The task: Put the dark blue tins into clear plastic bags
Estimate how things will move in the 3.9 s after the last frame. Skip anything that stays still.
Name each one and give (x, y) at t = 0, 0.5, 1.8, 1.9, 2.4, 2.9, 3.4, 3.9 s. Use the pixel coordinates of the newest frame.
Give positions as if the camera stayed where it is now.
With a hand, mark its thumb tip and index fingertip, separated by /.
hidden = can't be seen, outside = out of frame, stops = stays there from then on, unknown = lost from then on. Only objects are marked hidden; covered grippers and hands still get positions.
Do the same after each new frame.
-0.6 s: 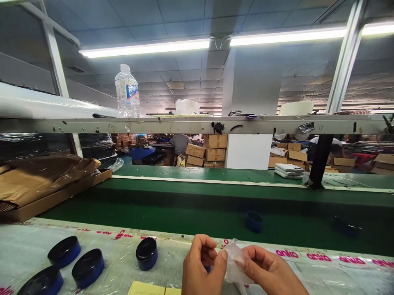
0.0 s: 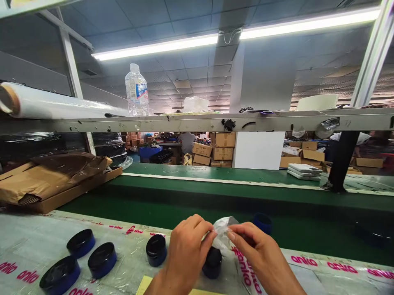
clear plastic bag: (223, 234) (209, 228) (208, 235) (208, 235) (214, 243) (213, 243) (214, 246) (219, 250)
left hand: (213, 230)/(214, 236) (193, 224)/(194, 230) (195, 237)/(198, 237) (194, 242)/(198, 244) (190, 255)/(198, 256) (191, 260)/(196, 258) (196, 259)/(198, 266) (197, 264)/(198, 268)
right hand: (228, 230)/(225, 232) (212, 219)/(219, 237) (220, 236)/(218, 241) (221, 239)/(218, 244) (226, 251)/(219, 254) (226, 252)/(220, 257) (236, 268)/(222, 256) (231, 264)/(225, 266)

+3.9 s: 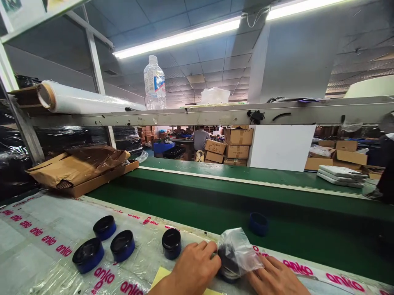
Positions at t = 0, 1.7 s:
left hand: (213, 263)/(214, 267) (212, 243)/(212, 246)
right hand: (253, 271)/(244, 271) (248, 232)/(243, 233)

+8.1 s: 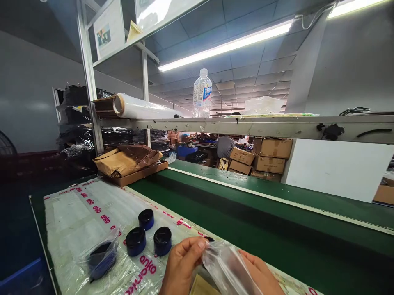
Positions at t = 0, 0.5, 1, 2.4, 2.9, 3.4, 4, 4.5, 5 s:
dark blue tin with black lid: (209, 245) (209, 245) (209, 245) (209, 255) (208, 255) (207, 252) (207, 250) (209, 263) (206, 251)
clear plastic bag: (227, 268) (216, 262) (211, 246) (211, 249) (211, 253) (212, 255) (206, 241) (209, 262) (207, 252)
left hand: (205, 240)/(209, 249) (195, 235)/(196, 244) (202, 233)/(200, 245) (199, 269)/(205, 247) (199, 282)/(202, 239) (206, 276)/(207, 251) (208, 249)/(202, 260) (210, 253)/(197, 284) (198, 249)/(197, 274)
right hand: (226, 251)/(229, 266) (217, 244)/(217, 256) (218, 241)/(219, 251) (221, 266)/(212, 256) (225, 281)/(216, 250) (225, 281)/(218, 259) (211, 254)/(213, 268) (220, 249)/(225, 273) (220, 255)/(220, 268)

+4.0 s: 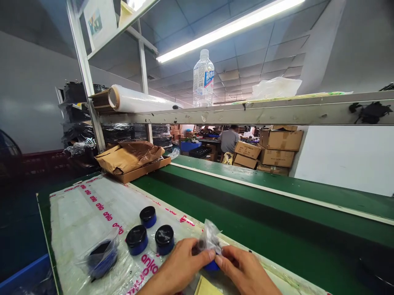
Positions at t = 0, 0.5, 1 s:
dark blue tin with black lid: (211, 256) (213, 272) (209, 258)
clear plastic bag: (211, 241) (213, 264) (212, 253)
left hand: (213, 250)/(207, 260) (215, 255)/(201, 288) (201, 250)/(201, 277)
right hand: (216, 255)/(219, 269) (226, 249)/(231, 275) (226, 257)/(226, 270)

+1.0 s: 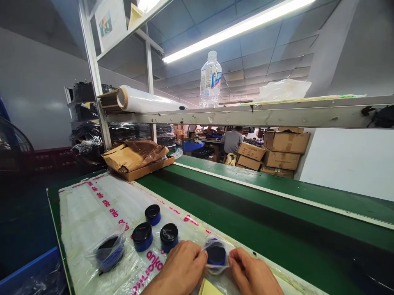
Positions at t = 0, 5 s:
dark blue tin with black lid: (215, 256) (111, 228)
clear plastic bag: (216, 252) (112, 225)
left hand: (206, 249)/(205, 275) (189, 242)/(190, 250)
right hand: (230, 257)/(230, 270) (199, 221)/(200, 229)

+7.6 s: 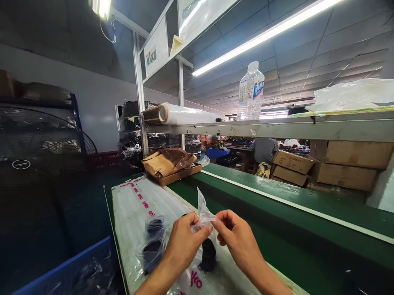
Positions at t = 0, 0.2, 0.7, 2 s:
clear plastic bag: (204, 215) (205, 214) (200, 222) (209, 249)
left hand: (207, 224)/(200, 231) (194, 225)/(193, 232) (189, 234)/(195, 234) (196, 267)/(200, 271)
right hand: (214, 217)/(215, 224) (219, 219)/(220, 224) (209, 223)/(210, 229) (231, 264)/(221, 257)

